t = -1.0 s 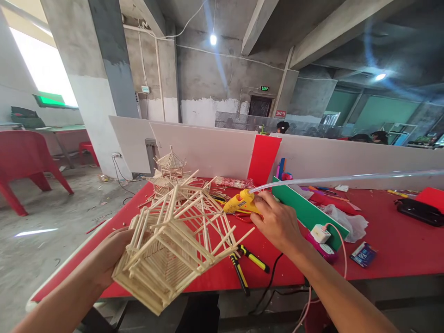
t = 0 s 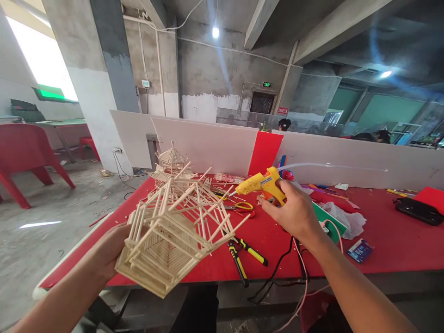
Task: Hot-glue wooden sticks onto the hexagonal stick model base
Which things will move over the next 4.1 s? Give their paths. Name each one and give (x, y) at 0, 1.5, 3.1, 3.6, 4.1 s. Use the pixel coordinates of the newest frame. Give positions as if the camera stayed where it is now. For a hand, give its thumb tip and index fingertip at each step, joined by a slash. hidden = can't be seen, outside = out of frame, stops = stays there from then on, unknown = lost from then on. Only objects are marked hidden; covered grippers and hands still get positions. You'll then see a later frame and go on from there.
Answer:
hexagonal wooden stick model: (173, 237) (164, 232) stops
yellow hot glue gun: (264, 184) (249, 199) (244, 203) (244, 204) (240, 208)
left hand: (159, 230)/(159, 227) (137, 241)/(131, 231) (129, 249)/(130, 246) unknown
right hand: (261, 197)/(270, 186) (251, 212)/(262, 198) (258, 210)/(254, 201) (257, 211)/(253, 202) (255, 214)/(250, 204)

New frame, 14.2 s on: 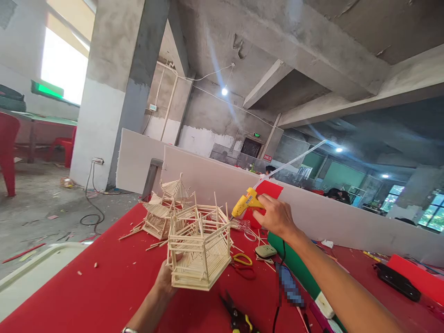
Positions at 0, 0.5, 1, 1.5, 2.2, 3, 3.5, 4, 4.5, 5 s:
hexagonal wooden stick model: (200, 248) (200, 248) (200, 247) (200, 247) (194, 237) (202, 241) (204, 244) stops
yellow hot glue gun: (248, 203) (247, 203) (248, 203) (243, 209) (249, 212) (287, 202) (287, 203) (283, 204) stops
right hand: (258, 209)/(256, 203) (258, 209)/(256, 203) (256, 211)/(256, 203) (246, 216)/(251, 208) (253, 220)/(258, 214) (292, 213)/(299, 208) (294, 215)/(298, 208) (294, 217)/(294, 208) stops

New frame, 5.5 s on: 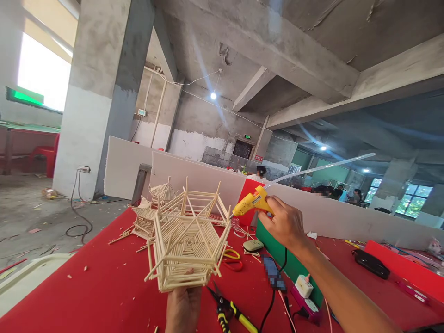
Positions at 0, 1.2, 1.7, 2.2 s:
yellow hot glue gun: (253, 202) (257, 211) (261, 215) (260, 223)
right hand: (264, 210)/(263, 205) (274, 216)/(268, 211) (278, 218)/(273, 214) (276, 223)/(269, 216)

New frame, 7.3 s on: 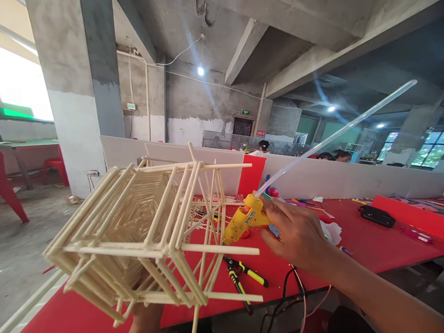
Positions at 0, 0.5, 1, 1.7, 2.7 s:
hexagonal wooden stick model: hidden hidden (174, 217) (191, 226) (199, 234)
yellow hot glue gun: (246, 218) (246, 221) (252, 215) (254, 213) (247, 213)
right hand: (266, 219)/(257, 200) (268, 221)/(257, 203) (272, 216)/(264, 199) (271, 214)/(265, 195) (261, 214)/(256, 196)

